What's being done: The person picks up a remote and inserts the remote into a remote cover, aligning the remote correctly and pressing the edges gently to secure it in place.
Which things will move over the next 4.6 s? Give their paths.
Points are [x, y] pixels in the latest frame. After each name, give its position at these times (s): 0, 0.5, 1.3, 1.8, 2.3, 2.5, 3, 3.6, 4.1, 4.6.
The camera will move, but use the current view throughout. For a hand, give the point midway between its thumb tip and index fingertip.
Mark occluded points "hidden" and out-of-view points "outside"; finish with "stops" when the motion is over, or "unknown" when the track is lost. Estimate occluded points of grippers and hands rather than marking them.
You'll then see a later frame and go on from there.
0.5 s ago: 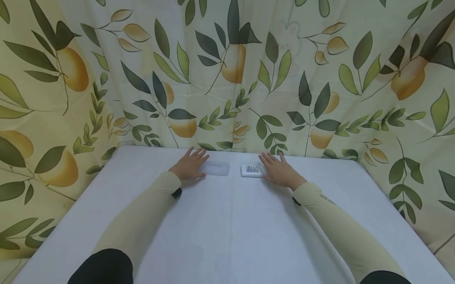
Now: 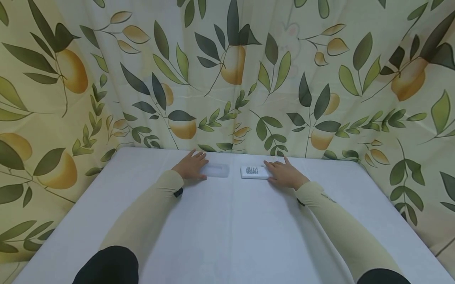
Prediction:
white remote control: [264, 172] [265, 172] [268, 166] [271, 169] [256, 190] [254, 193] [250, 196] [250, 198] stops
translucent remote cover: [206, 170] [206, 169] [209, 172] [215, 179] [217, 193] stops
left hand: [215, 169] [215, 169] [217, 168] [222, 178] [226, 189] [227, 190] [226, 192] [227, 191] [229, 190] [231, 190]
right hand: [274, 171] [275, 172] [280, 166] [282, 171] [267, 190] [265, 193] [261, 194] [261, 196] [262, 198] [262, 202]

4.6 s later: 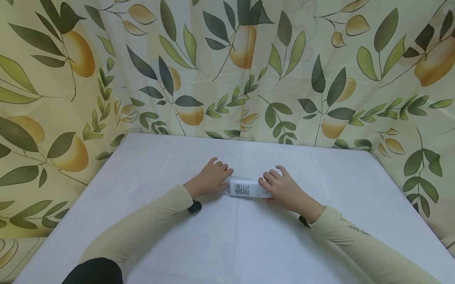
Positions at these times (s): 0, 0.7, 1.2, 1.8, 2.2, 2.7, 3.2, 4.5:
white remote control: [259, 189] [259, 190] [257, 187] [257, 174] [262, 165] [265, 159] [263, 155] [261, 160]
translucent remote cover: [223, 184] [223, 182] [221, 180] [221, 159] [219, 139] [225, 129] [225, 122] [223, 154]
left hand: [238, 178] [238, 175] [237, 175] [242, 159] [245, 147] [234, 151] [244, 149] [247, 156]
right hand: [269, 191] [269, 192] [268, 188] [265, 175] [271, 166] [275, 160] [271, 157] [270, 159]

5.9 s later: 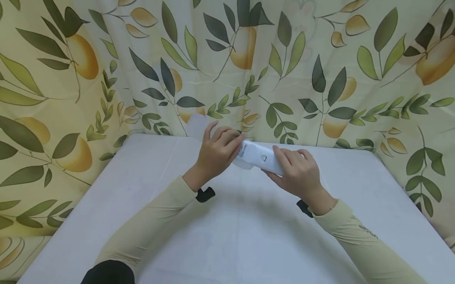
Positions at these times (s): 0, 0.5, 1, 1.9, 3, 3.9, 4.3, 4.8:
white remote control: [262, 157] [261, 142] [258, 139] [256, 167] [258, 141] [253, 157] [251, 161] [249, 163]
translucent remote cover: [222, 141] [227, 118] [225, 119] [224, 160] [227, 120] [224, 151] [222, 157] [224, 157]
left hand: [250, 140] [244, 145] [252, 150] [255, 155] [247, 147] [251, 143] [245, 148] [252, 150]
right hand: [277, 157] [278, 148] [272, 145] [270, 167] [274, 150] [268, 158] [278, 165] [276, 167]

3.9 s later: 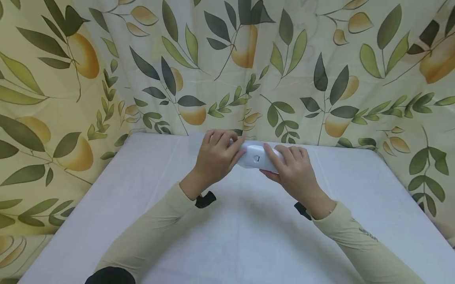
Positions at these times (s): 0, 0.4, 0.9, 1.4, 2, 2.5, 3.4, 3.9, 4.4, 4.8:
white remote control: [255, 156] [252, 161] [251, 162] [252, 139] [250, 138] [249, 141] [250, 137] [245, 139] [242, 158] [241, 164]
translucent remote cover: [225, 151] [223, 156] [225, 156] [228, 124] [233, 127] [234, 132] [236, 127] [235, 133] [232, 155] [232, 163]
left hand: [252, 143] [246, 147] [254, 150] [248, 151] [251, 154] [255, 156] [256, 155] [252, 156] [251, 146] [252, 152]
right hand: [269, 158] [279, 164] [277, 166] [277, 153] [272, 150] [272, 151] [273, 151] [271, 150] [267, 161] [273, 168]

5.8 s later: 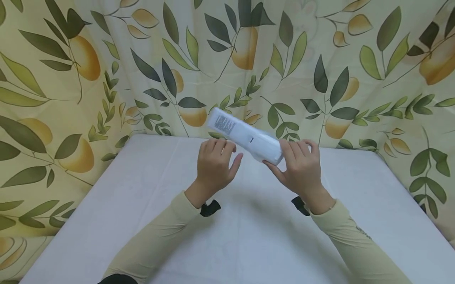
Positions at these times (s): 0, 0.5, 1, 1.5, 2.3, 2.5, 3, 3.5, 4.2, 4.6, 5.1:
white remote control: [249, 138] [245, 134] [247, 133] [247, 135] [244, 157] [246, 156] [248, 159] [241, 162] [250, 134] [249, 135] [249, 141]
translucent remote cover: [245, 136] [242, 131] [245, 130] [244, 132] [241, 156] [244, 156] [249, 160] [243, 163] [252, 137] [252, 138] [250, 143]
left hand: [246, 151] [250, 150] [256, 154] [260, 157] [261, 155] [250, 151] [253, 157] [242, 157] [257, 153] [259, 159] [254, 160]
right hand: [279, 150] [274, 148] [275, 150] [276, 150] [276, 160] [279, 163] [287, 152] [274, 174] [274, 158] stops

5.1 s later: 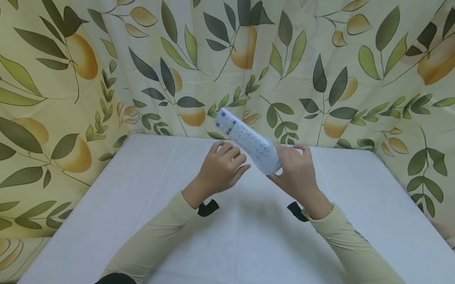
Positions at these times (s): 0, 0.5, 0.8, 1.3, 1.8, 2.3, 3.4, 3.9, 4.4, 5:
white remote control: [248, 141] [243, 148] [244, 150] [245, 148] [249, 156] [246, 162] [248, 151] [248, 157] [244, 154] [241, 160]
translucent remote cover: [250, 143] [244, 149] [245, 151] [246, 150] [249, 156] [248, 163] [248, 152] [248, 158] [244, 156] [243, 162]
left hand: [253, 160] [267, 167] [270, 167] [268, 173] [270, 172] [272, 178] [255, 148] [254, 157] [253, 155] [249, 163]
right hand: [276, 158] [273, 161] [270, 163] [270, 164] [274, 165] [276, 170] [285, 158] [285, 160] [279, 172] [280, 177]

